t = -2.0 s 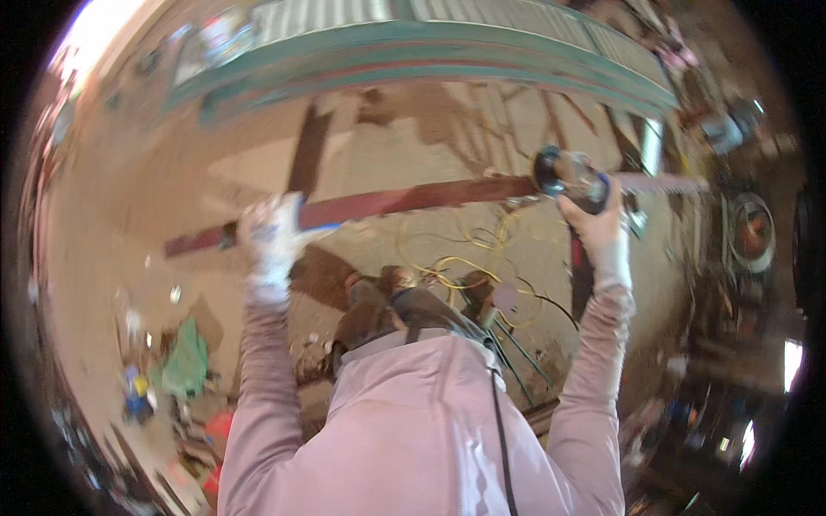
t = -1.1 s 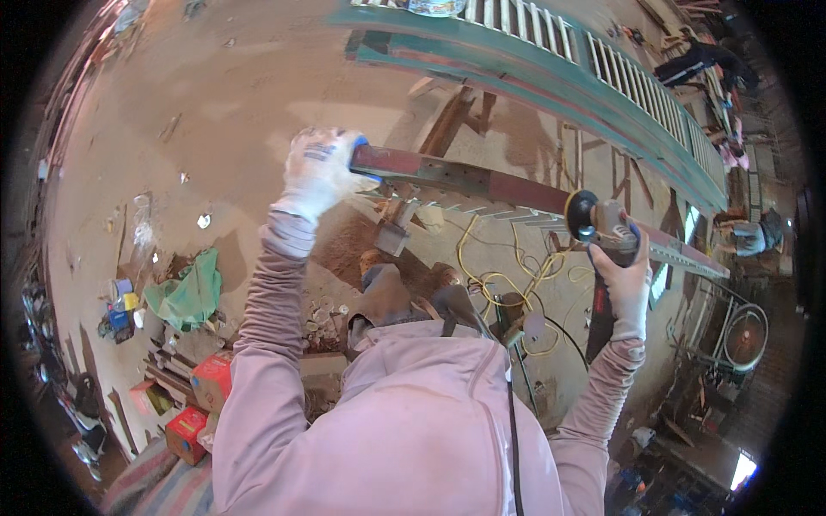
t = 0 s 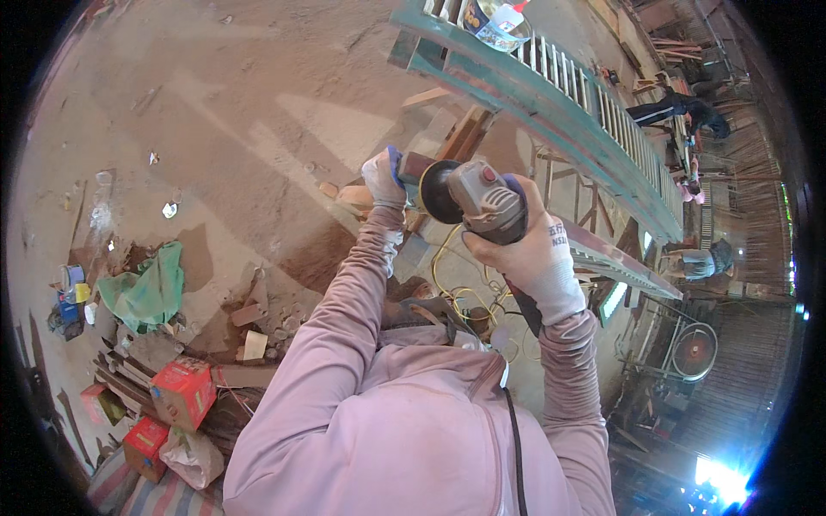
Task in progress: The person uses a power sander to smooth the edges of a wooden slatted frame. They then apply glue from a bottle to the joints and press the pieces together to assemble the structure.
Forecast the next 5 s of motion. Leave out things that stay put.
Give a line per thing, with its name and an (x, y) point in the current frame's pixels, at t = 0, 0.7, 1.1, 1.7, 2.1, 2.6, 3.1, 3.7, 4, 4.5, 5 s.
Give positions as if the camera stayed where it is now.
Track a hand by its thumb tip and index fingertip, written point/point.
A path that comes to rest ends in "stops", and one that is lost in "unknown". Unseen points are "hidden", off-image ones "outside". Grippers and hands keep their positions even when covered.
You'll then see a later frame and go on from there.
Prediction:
maroon and green louvered wooden shutter: (574, 243) (592, 248) (591, 248) (594, 242) (585, 238) (585, 237) (581, 235) (551, 235) (562, 238) (575, 234) (589, 243)
gray angle grinder with sanding disc: (488, 206) (508, 205) (495, 196) (515, 198) (490, 182) (491, 171) (484, 175) (577, 324) (549, 400) (534, 430) (547, 403)
left hand: (398, 153)/(396, 156) (402, 154)/(399, 160) (398, 150)/(404, 161) (397, 151)/(404, 160) (403, 151)/(399, 161) (403, 152)/(400, 164) (400, 153)/(397, 164) (366, 140)/(366, 134) (362, 135)/(365, 120) (424, 153)/(418, 125) (527, 211)/(535, 173)
right hand: (474, 239)/(506, 189) (490, 229)/(518, 188) (483, 224)/(512, 179) (499, 223)/(528, 183) (480, 213)/(508, 165) (478, 202)/(511, 156) (473, 207)/(504, 159) (569, 321)/(585, 303) (555, 393)/(568, 387) (553, 440)/(544, 422) (559, 412)/(556, 391)

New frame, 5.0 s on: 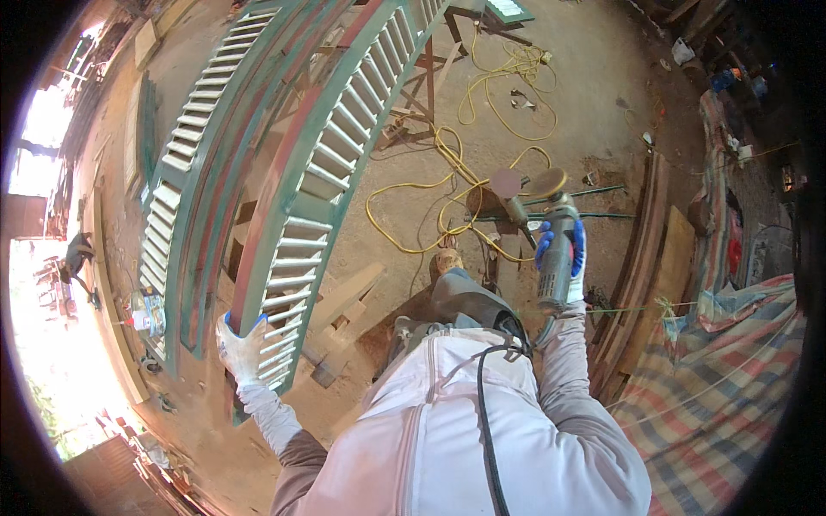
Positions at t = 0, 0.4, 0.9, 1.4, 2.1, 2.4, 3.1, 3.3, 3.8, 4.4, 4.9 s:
maroon and green louvered wooden shutter: (323, 161) (331, 131) (307, 161) (296, 202) (286, 198) (296, 190) (341, 108) (355, 98) (407, 88) (414, 96) (324, 146)
gray angle grinder with sanding disc: (558, 245) (522, 222) (530, 134) (393, 137) (386, 116) (386, 129) (472, 211) (443, 230) (390, 201) (388, 170) (388, 170)
left hand: (262, 323)/(230, 316) (271, 293)/(239, 287) (288, 246)/(265, 235) (303, 243)/(280, 239) (285, 219)/(278, 235) (282, 209)/(283, 229) (290, 229)/(279, 242) (300, 221)/(284, 226) (270, 263)/(263, 253) (281, 218)/(273, 222) (303, 228)/(299, 224)
right hand: (583, 226)/(548, 221) (533, 197)/(512, 205) (507, 71)/(479, 94) (324, 160)/(311, 102) (322, 149)/(311, 102) (330, 153)/(323, 101) (446, 188)/(445, 198) (412, 197)/(412, 206) (381, 198)/(381, 204) (439, 141)/(430, 147) (396, 20)/(362, 10)

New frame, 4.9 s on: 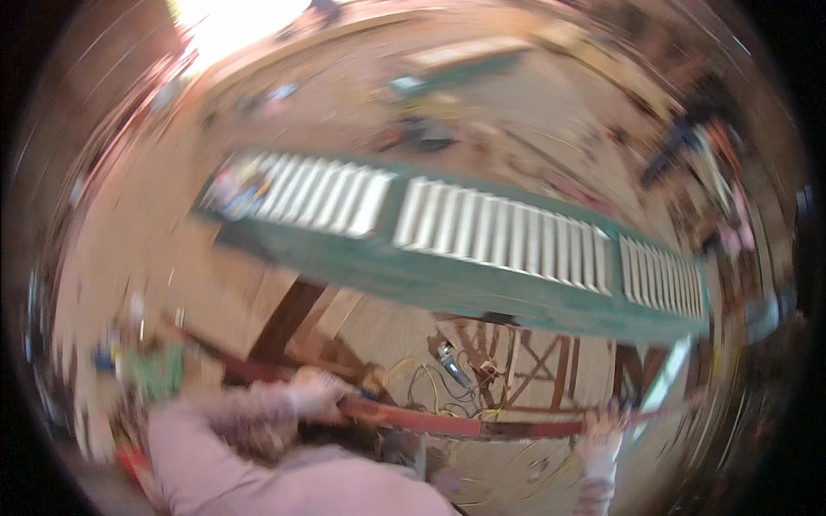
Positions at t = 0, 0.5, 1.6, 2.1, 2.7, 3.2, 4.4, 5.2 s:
maroon and green louvered wooden shutter: (432, 423) (427, 419) (439, 388) (461, 385) (468, 372) (503, 392) stops
large green disc sander: (434, 486) (434, 486) (434, 486) (434, 486) (434, 486) (434, 486) (434, 481) outside
left hand: (348, 426)/(354, 407) (346, 436)/(374, 418) (353, 418)/(375, 407) (340, 423)/(361, 392) (340, 422)/(369, 391) (459, 461)/(499, 437) (495, 446)/(536, 446) (544, 474)/(548, 463)
right hand: (579, 435)/(594, 403) (587, 449)/(577, 424) (521, 454)/(519, 440) (491, 463)/(503, 444) (380, 512)/(389, 515) outside (401, 485)/(398, 484) outside

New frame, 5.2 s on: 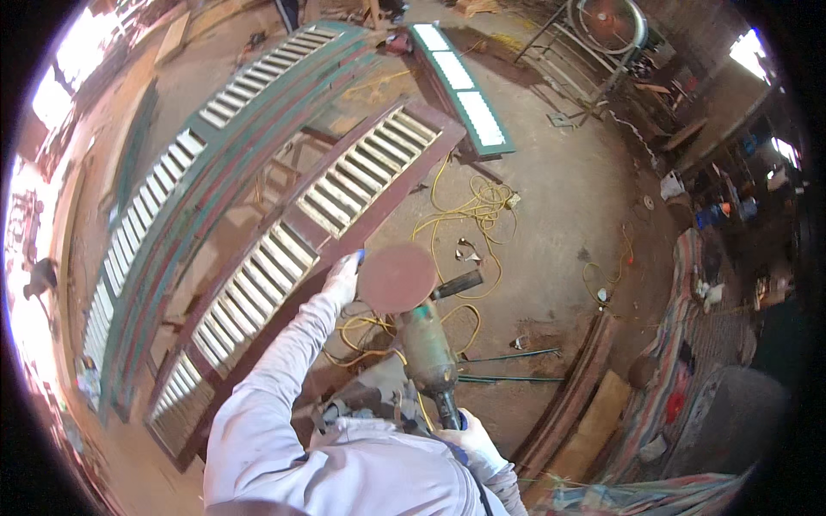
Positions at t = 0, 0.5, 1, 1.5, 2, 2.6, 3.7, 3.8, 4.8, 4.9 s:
maroon and green louvered wooden shutter: (277, 264) (277, 264) (277, 264) (277, 264) (277, 264) (277, 264) (277, 264) (277, 264) (241, 329) (245, 323)
large green disc sander: (423, 338) (484, 285) (511, 192) (435, 174) (336, 193) (339, 193) (331, 182) stops
left hand: (362, 258)/(360, 249) (514, 201)/(494, 201) (468, 96)/(479, 108) (401, 140)/(382, 136) (278, 190)/(290, 203) (275, 132)/(275, 136) (482, 297)/(478, 318) (509, 305)/(508, 324) (279, 394)/(282, 404) (242, 379)/(246, 392)
right hand: (436, 430)/(445, 419) (525, 321)/(527, 317) (569, 222)/(568, 209) (515, 160)/(503, 158) (414, 168)/(401, 159) (476, 180)/(473, 159) (480, 136)/(468, 120) (473, 132)/(461, 115) (253, 320)/(231, 309) (240, 314)/(222, 299)

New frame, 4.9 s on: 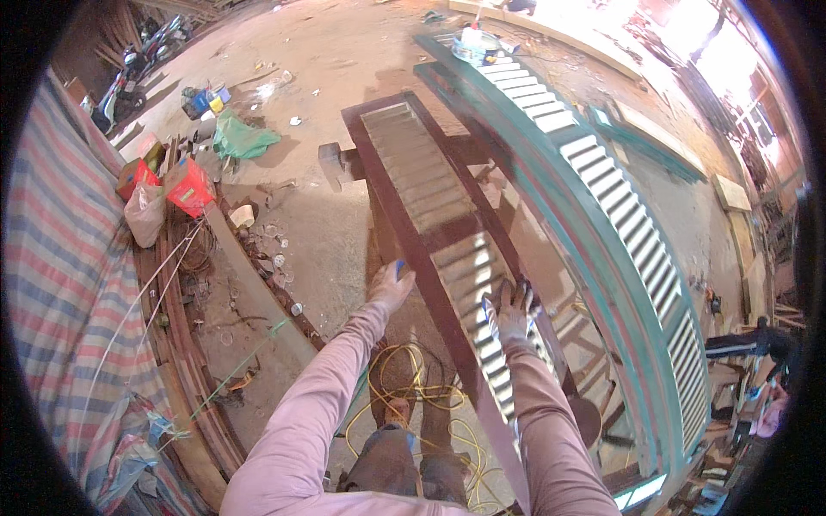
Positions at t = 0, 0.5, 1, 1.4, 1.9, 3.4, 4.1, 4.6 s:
maroon and green louvered wooden shutter: (471, 284) (455, 261) (455, 269) (455, 274) (455, 251) stops
round metal tin: (475, 49) (475, 49) (475, 49) (475, 49) (475, 49) (386, 115) (389, 132) (386, 125)
white glue bottle with red nozzle: (471, 39) (471, 39) (471, 39) (471, 39) (471, 39) (378, 125) (378, 143) (344, 151)
left hand: (412, 273)/(396, 263) (407, 218)/(390, 213) (374, 365)/(361, 338) (343, 254)/(338, 257) (278, 263)/(274, 263) (380, 132)/(391, 127) (387, 132)/(396, 130) (355, 131)/(358, 128)
right hand: (485, 303)/(508, 282) (485, 310)/(508, 289) (489, 308)/(512, 289) (493, 318)/(512, 297) (484, 157)/(497, 137) (365, 142)/(401, 140) (381, 156)/(402, 172) (344, 166)/(357, 178)

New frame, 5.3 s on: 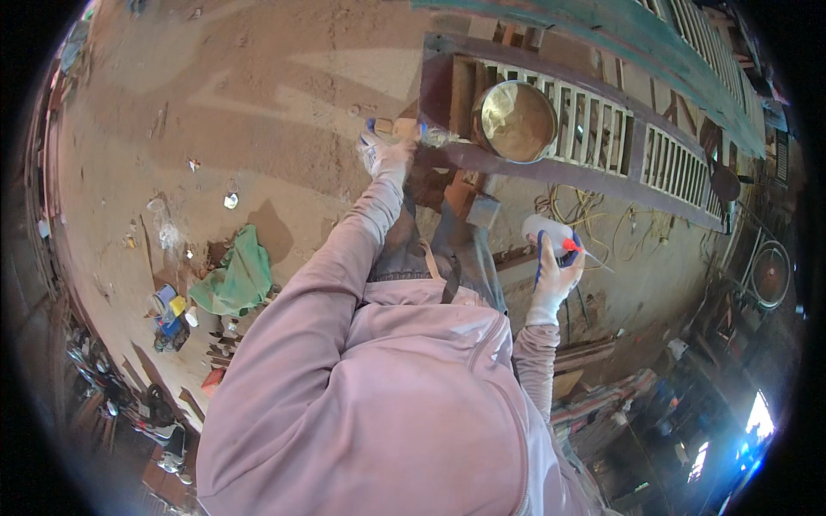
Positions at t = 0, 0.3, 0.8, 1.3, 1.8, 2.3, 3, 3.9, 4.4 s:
white glue bottle with red nozzle: (549, 235) (542, 233) (509, 224) (492, 214) (482, 196) (478, 198) (461, 187) (475, 192) (470, 193)
left hand: (420, 133)/(366, 125) (415, 142)/(374, 131) (419, 117)/(409, 118) (433, 119)/(378, 99) (427, 142)/(380, 113) (447, 147)/(403, 97) (360, 175)/(318, 146) (359, 177)/(319, 155) (358, 179)/(320, 157)
right hand: (544, 236)/(565, 232) (534, 236)/(557, 230) (495, 226)/(524, 216) (472, 213)/(497, 200) (460, 201)/(488, 185) (459, 206)/(490, 189) (447, 201)/(480, 174) (463, 201)/(495, 183) (455, 202)/(489, 185)

